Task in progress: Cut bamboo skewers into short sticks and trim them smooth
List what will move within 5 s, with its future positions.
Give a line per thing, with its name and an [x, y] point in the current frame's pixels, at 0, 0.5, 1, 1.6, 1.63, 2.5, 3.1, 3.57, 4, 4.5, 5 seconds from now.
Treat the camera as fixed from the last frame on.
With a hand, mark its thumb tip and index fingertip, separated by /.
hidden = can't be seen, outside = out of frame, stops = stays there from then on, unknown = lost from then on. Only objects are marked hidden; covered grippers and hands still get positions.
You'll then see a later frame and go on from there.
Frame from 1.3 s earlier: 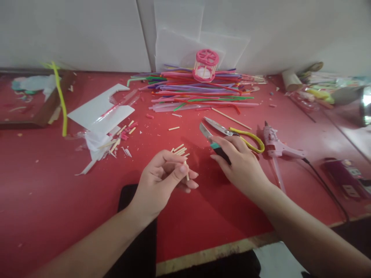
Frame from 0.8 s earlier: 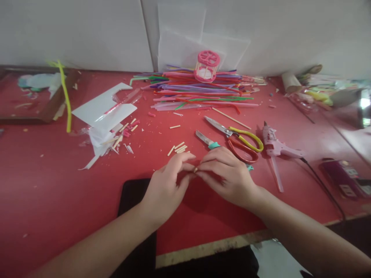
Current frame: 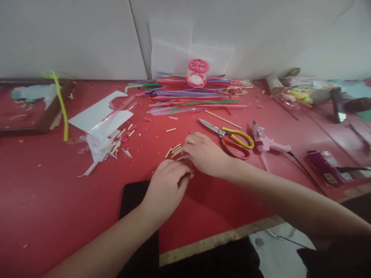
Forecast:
teal and black utility knife: [214, 150] [214, 150] [214, 150] [214, 150] [214, 150] [213, 150] [220, 150] [204, 165] [208, 169] stops
short bamboo stick: [181, 158] [193, 172] [192, 172] [199, 162] [199, 162] [186, 162] [181, 159] [184, 161] [186, 162] [191, 167] [192, 169]
left hand: [187, 174]/[191, 177] [186, 173]/[187, 172] [181, 176]/[186, 172] [184, 172]/[188, 168] [184, 172]/[188, 165] [187, 165]/[188, 166] [181, 162]/[184, 160] [185, 169]/[187, 162] [186, 166]/[188, 163] [185, 173]/[194, 169] [187, 174]/[195, 171]
right hand: [186, 155]/[186, 157] [201, 171]/[196, 176] [196, 171]/[190, 172] [201, 161]/[198, 154] [201, 161]/[198, 153] [211, 153]/[213, 149] [216, 157]/[213, 136] [202, 178]/[188, 173] [202, 179]/[195, 167] [204, 176]/[197, 169] [200, 179]/[199, 172]

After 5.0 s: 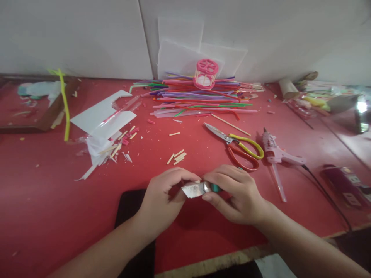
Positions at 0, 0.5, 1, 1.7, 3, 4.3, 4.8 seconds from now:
short bamboo stick: [197, 181] [197, 185] [199, 189] [190, 180] [197, 185] stops
left hand: [190, 186]/[200, 184] [192, 186]/[200, 188] [195, 186]/[201, 193] [191, 182]/[198, 188] stops

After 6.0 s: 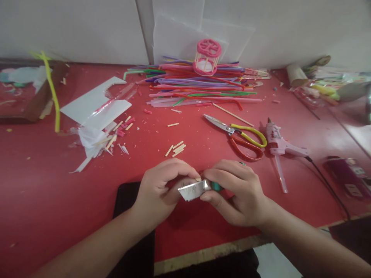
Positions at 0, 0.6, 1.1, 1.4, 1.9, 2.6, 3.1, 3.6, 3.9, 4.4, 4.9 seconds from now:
teal and black utility knife: [217, 186] [219, 189] [220, 179] [216, 185] [215, 186] [216, 187] [235, 160] [215, 183] [216, 185] [236, 161] [234, 162]
short bamboo stick: [198, 180] [197, 182] [190, 174] [195, 179] [196, 178] [197, 180] [193, 177] [195, 176] [196, 179] [197, 179] [189, 164]
left hand: [196, 178]/[199, 183] [197, 181]/[198, 190] [194, 177]/[196, 180] [194, 178]/[198, 181] [193, 178]/[197, 178] [195, 179]/[197, 185] [191, 176]/[194, 180] [189, 178]/[196, 177] [192, 177]/[196, 181] [194, 178]/[197, 180] [191, 165]/[193, 161]
right hand: [202, 195]/[205, 184] [205, 191]/[209, 181] [205, 186]/[207, 176] [201, 193]/[202, 182] [201, 192]/[202, 182] [200, 196]/[202, 185] [225, 160]/[225, 158] [200, 190]/[202, 179] [200, 195]/[202, 183] [227, 161]/[226, 159] [223, 164]/[222, 163]

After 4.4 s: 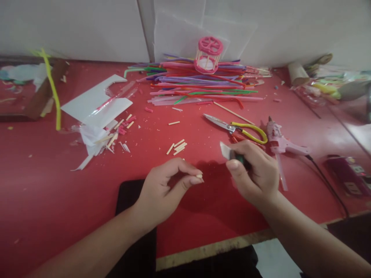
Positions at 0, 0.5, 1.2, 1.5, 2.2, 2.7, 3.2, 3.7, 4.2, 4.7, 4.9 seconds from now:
teal and black utility knife: [238, 158] [235, 160] [216, 178] [215, 179] [215, 181] [216, 183] [218, 181] [226, 168] [221, 161] [244, 135] [224, 159]
short bamboo stick: [198, 176] [191, 162] [196, 171] [197, 173] [199, 175] [200, 177] [199, 176] [190, 161] [187, 154] [182, 153] [182, 157]
left hand: [196, 175]/[199, 178] [193, 163]/[194, 158] [192, 175]/[198, 171] [192, 176]/[199, 174] [196, 179]/[202, 177] [200, 180]/[204, 179] [197, 181]/[204, 182] [192, 164]/[194, 160] [185, 155]/[183, 155] [188, 158]/[185, 156] [186, 160]/[189, 161]
right hand: [229, 158]/[227, 157] [225, 162]/[223, 161] [203, 185]/[203, 174] [202, 186]/[204, 176] [201, 189]/[203, 180] [202, 193]/[205, 182] [203, 191]/[205, 180] [214, 173]/[212, 167] [210, 171]/[207, 160] [244, 138]/[229, 138] [214, 169]/[210, 158]

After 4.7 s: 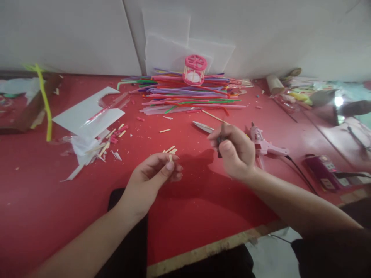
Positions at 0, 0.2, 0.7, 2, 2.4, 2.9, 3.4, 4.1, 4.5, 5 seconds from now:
teal and black utility knife: [222, 141] [208, 163] [200, 178] [200, 181] [201, 181] [201, 180] [203, 185] [200, 180] stops
short bamboo stick: [171, 159] [171, 163] [182, 175] [186, 179] [186, 179] [186, 179] [185, 184] [181, 175] stops
left hand: [176, 164]/[175, 162] [175, 166]/[178, 167] [180, 180]/[184, 180] [182, 181]/[190, 181] [181, 179]/[188, 182] [181, 181]/[189, 182] [182, 180]/[187, 191] [181, 175]/[182, 176] stops
right hand: [221, 144]/[211, 144] [199, 173]/[197, 163] [190, 191]/[186, 170] [190, 194]/[186, 176] [191, 193]/[187, 176] [190, 193]/[187, 175] [191, 198]/[188, 181] [188, 191]/[187, 176] stops

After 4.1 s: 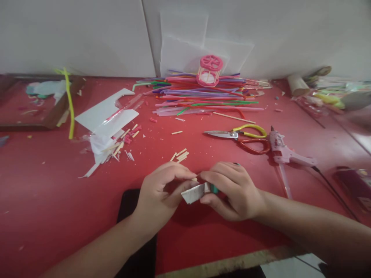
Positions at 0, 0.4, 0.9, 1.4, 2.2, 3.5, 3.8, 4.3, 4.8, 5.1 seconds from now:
teal and black utility knife: [215, 188] [214, 187] [214, 187] [214, 187] [217, 190] [216, 187] [214, 189] [214, 190] [232, 158] [227, 174]
short bamboo stick: [194, 180] [195, 183] [195, 182] [196, 182] [197, 187] [196, 181] [196, 183] [196, 184] [195, 185] [192, 173]
left hand: [194, 180]/[195, 181] [193, 184]/[196, 184] [191, 182]/[196, 183] [190, 184]/[197, 183] [196, 186]/[199, 190] [189, 183]/[199, 187] [190, 185]/[200, 185] [191, 186]/[200, 188] [189, 184]/[201, 192] [190, 177]/[194, 170]
right hand: [202, 199]/[200, 182] [201, 198]/[200, 182] [201, 197]/[201, 182] [201, 198]/[200, 183] [204, 203]/[205, 189] [201, 197]/[201, 183] [200, 200]/[202, 187] [200, 200]/[202, 187] [220, 163]/[219, 165] [209, 179]/[207, 163]

